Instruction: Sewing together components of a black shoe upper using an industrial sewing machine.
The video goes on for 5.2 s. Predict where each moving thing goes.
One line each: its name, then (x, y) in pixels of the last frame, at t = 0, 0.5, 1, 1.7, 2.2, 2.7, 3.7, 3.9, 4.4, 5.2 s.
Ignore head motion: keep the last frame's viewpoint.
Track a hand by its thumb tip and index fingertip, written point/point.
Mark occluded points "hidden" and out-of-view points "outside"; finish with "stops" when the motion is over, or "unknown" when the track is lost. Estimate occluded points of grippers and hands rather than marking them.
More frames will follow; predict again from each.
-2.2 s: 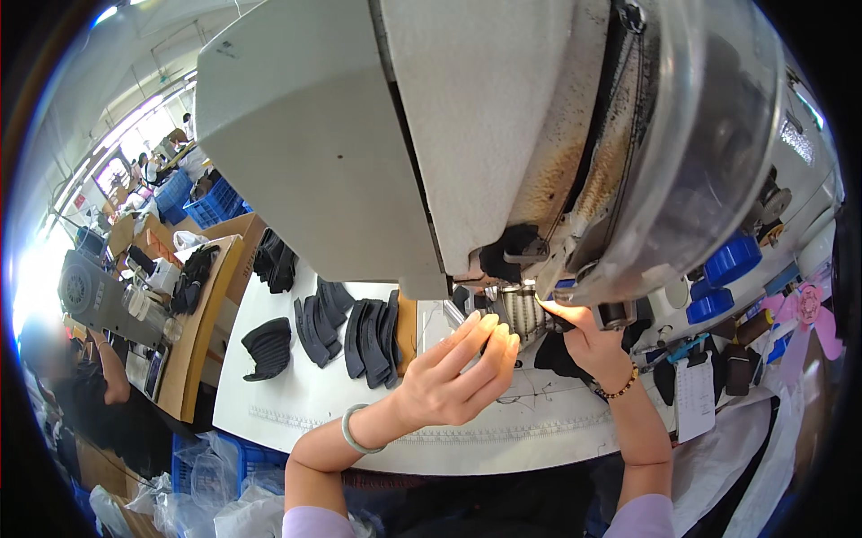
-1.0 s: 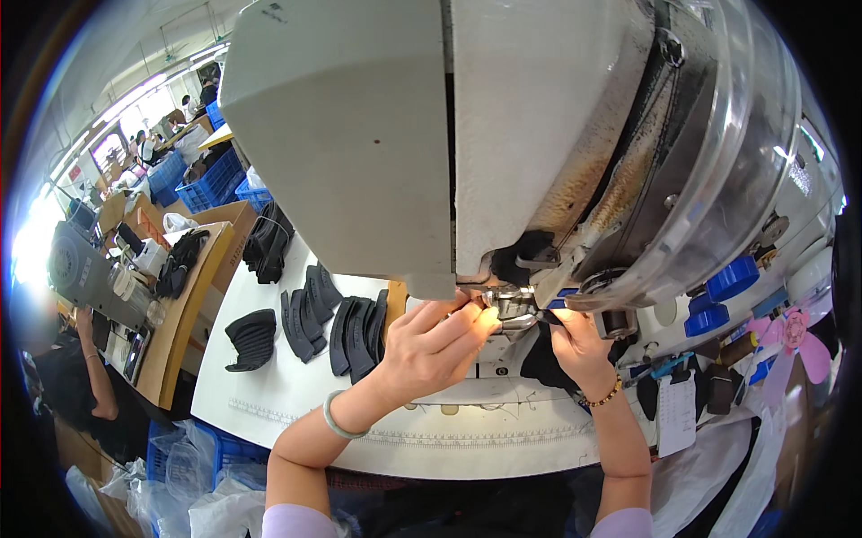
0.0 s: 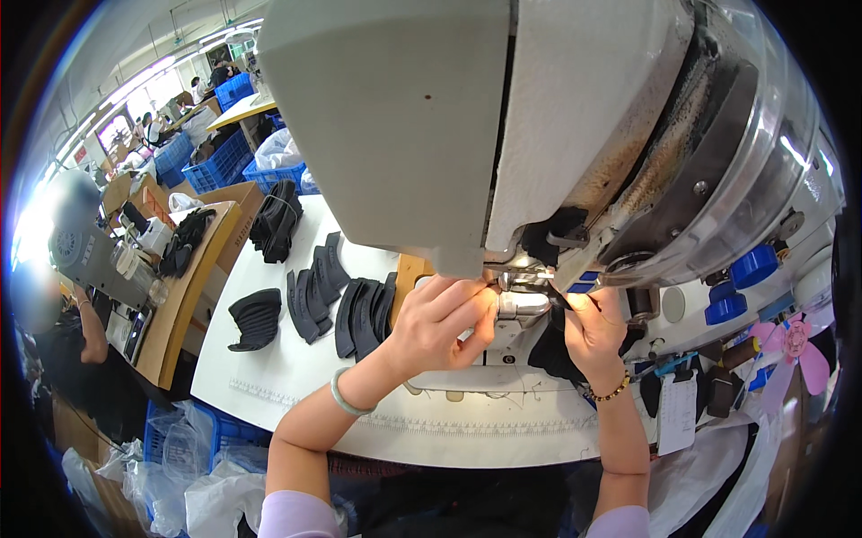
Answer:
black ribbed shoe piece with strip: (547, 292) (568, 297) (437, 392) (247, 341) stops
curved black strip: hidden hidden hidden hidden (330, 247) (310, 231) (449, 346) (460, 341) (462, 372) (507, 367)
black ribbed shoe panel: hidden (569, 357) (569, 357) (569, 357) (569, 357) (575, 353) (540, 341) (602, 318) (532, 337) (538, 335)
left hand: (484, 308)/(487, 300) (472, 291)/(481, 279) (239, 348)/(231, 314) (221, 363)/(208, 342) (343, 254)/(323, 251) (323, 243)/(322, 247) (446, 334)/(445, 308) (451, 320)/(447, 276) (432, 336)/(465, 312) (469, 345)/(502, 318)
right hand: (562, 311)/(564, 285) (563, 312)/(574, 268) (423, 458)/(423, 440) (256, 396)/(262, 374) (516, 431)/(517, 419) (545, 377)/(551, 347) (543, 344)/(539, 314) (578, 297)/(584, 271) (532, 352)/(528, 330) (526, 360)/(525, 337)

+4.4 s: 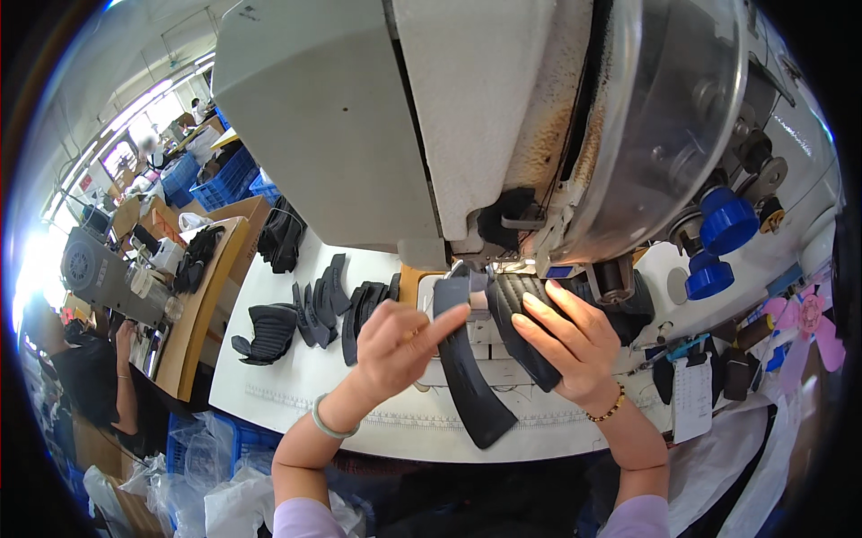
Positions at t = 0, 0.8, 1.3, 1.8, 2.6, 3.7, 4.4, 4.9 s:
curved black strip: (462, 366) (505, 359) (508, 341) (504, 344) (507, 344) (504, 349) (513, 344) (516, 334)
left hand: (432, 333)/(460, 306) (468, 339)/(496, 310) (466, 327)/(501, 295) (465, 334)/(493, 301) (464, 337)/(492, 302) (472, 333)/(495, 314) (475, 350)/(501, 325) (481, 334)/(502, 314)

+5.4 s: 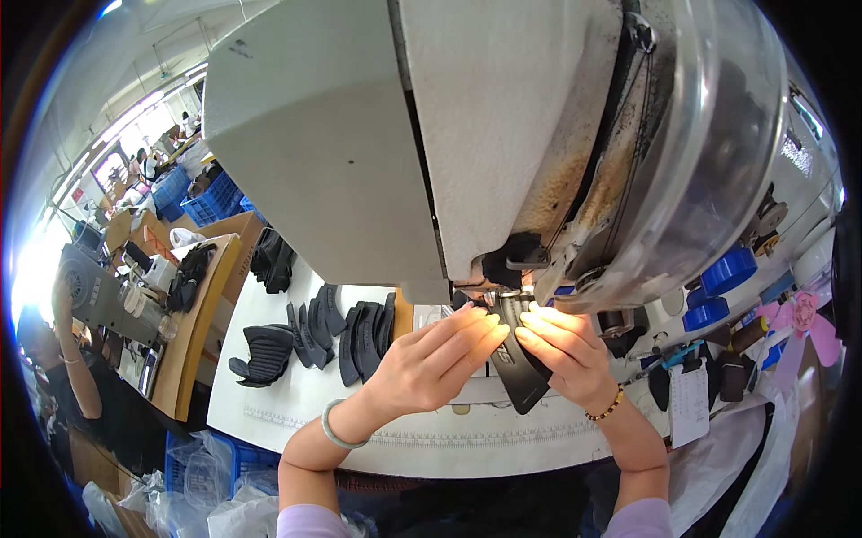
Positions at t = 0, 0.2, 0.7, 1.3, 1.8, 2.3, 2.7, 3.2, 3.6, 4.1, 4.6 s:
curved black strip: (502, 350) (501, 344) (492, 344) (500, 340) (493, 325) (495, 323) (494, 318) (494, 318) (493, 317) (495, 314) (501, 312)
black ribbed shoe panel: (523, 334) (522, 334) (514, 330) (514, 331) (511, 316) (510, 318) (508, 316) (508, 318) (507, 316) (509, 313) (518, 317)
left hand: (470, 348)/(494, 326) (464, 348)/(494, 318) (472, 348)/(492, 318) (472, 359)/(497, 334) (468, 345)/(496, 318) (488, 354)/(497, 336) (493, 350)/(502, 339) (487, 347)/(498, 342) (481, 346)/(497, 342) (493, 348)/(499, 339) (487, 352)/(501, 339)
right hand: (532, 352)/(521, 333) (528, 347)/(516, 332) (522, 345)/(514, 336) (528, 344)/(517, 336) (521, 332)/(515, 320) (520, 340)/(516, 325) (522, 339)/(516, 328) (522, 342)/(515, 330) (521, 343)/(515, 331) (524, 338)/(517, 329) (552, 325)/(531, 317)

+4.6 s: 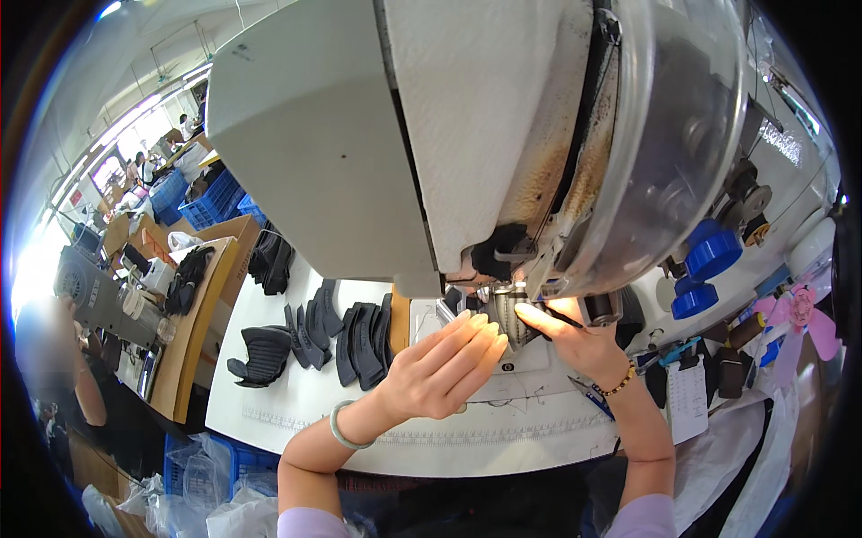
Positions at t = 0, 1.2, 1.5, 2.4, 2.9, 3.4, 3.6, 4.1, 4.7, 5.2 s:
curved black strip: (496, 309) (492, 306) (494, 303) (497, 299) (506, 291) (566, 288) (607, 348) (255, 367) (242, 375) (242, 375)
black ribbed shoe panel: (513, 315) (514, 310) (515, 307) (524, 302) (531, 295) (590, 279) (642, 331) (260, 351) (257, 361) (257, 361)
left hand: (482, 349)/(496, 336) (487, 332)/(491, 321) (481, 329)/(486, 319) (480, 313)/(474, 309) (479, 311)/(473, 308) (477, 303)/(463, 272) (306, 320)/(294, 300) (216, 362)/(233, 353) (333, 292)/(322, 293) (338, 282)/(324, 284)
right hand: (547, 323)/(526, 315) (536, 311)/(526, 299) (540, 314)/(525, 301) (535, 316)/(531, 304) (544, 314)/(540, 305) (575, 300)/(574, 277) (565, 361)/(566, 342) (238, 355)/(240, 339) (457, 465)/(454, 458) (538, 326)/(535, 271)

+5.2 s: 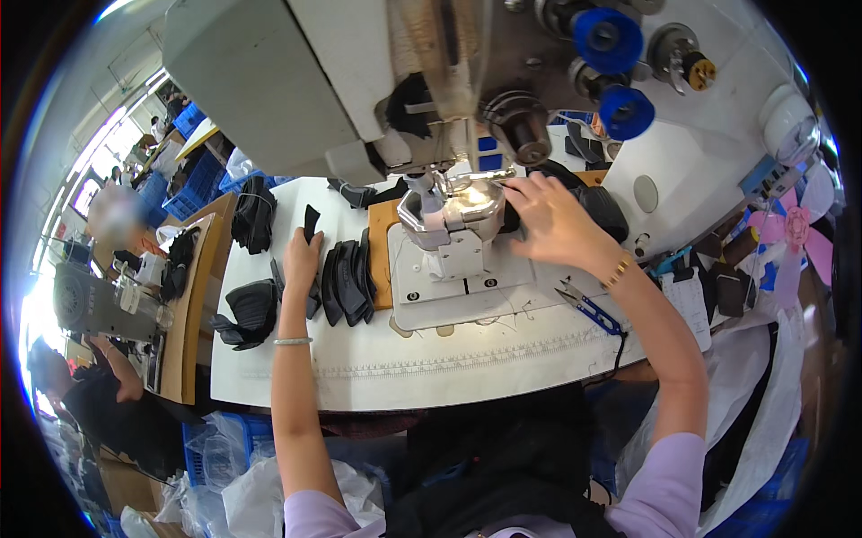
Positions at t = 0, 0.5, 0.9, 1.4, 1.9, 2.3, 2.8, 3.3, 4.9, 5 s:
curved black strip: (311, 225) (347, 318) (419, 338) (406, 305) (400, 326) (386, 286) (414, 258) (419, 255) (383, 299) (401, 293)
black ribbed shoe panel: (572, 208) (554, 228) (493, 333) (480, 309) (512, 295) (526, 271) (488, 267) (488, 265) (544, 264) (529, 245)
black ribbed shoe panel: hidden hidden hidden hidden hidden (506, 389) hidden hidden (566, 350) (553, 299)
left hand: (319, 231)/(306, 236) (342, 277)/(355, 289) (424, 314)/(432, 321) (431, 303)/(424, 300) (393, 293)/(408, 288) (377, 260)/(361, 231) (383, 254)/(404, 201) (394, 235)/(410, 199) (354, 270)/(364, 240) (367, 272)/(391, 241)
right hand: (517, 241)/(506, 185) (578, 240)/(571, 235) (526, 334)/(527, 341) (493, 334)/(500, 312) (534, 314)/(492, 267) (533, 286)/(502, 253) (504, 269)/(478, 225) (499, 253)/(474, 224) (550, 344)/(560, 325) (542, 275)/(547, 255)

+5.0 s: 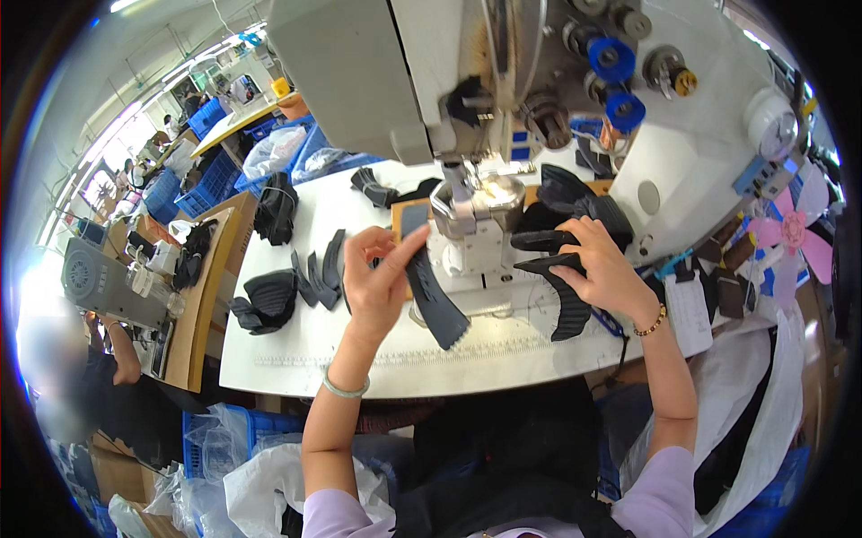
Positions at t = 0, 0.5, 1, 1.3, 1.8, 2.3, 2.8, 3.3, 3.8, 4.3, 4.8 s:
curved black strip: (427, 280) (473, 269) (456, 277) (482, 270) (488, 272) (494, 258) (496, 254) (498, 249) (499, 253) (499, 257) (506, 259)
black ribbed shoe panel: (544, 241) (551, 209) (505, 250) (509, 247) (515, 250) (519, 245) stops
black ribbed shoe panel: (564, 293) (578, 261) (550, 204) (550, 204) hidden hidden hidden hidden hidden hidden hidden
left hand: (394, 260)/(422, 229) (451, 245)/(466, 220) (438, 248)/(456, 220) (458, 259)/(476, 239) (457, 259)/(477, 229) (457, 253)/(478, 213) (458, 248)/(479, 214) (455, 247)/(480, 212) (464, 244)/(482, 213) (467, 252)/(484, 232) (469, 259)/(486, 233)
right hand: (555, 271)/(559, 252) (578, 239)/(568, 201) (523, 268)/(500, 242) (509, 261)/(495, 245) (513, 259)/(502, 246) (516, 256)/(504, 234) (514, 256)/(507, 235) (513, 250)/(505, 227) (518, 253)/(505, 226) (516, 254)/(506, 228) (513, 256)/(507, 236)

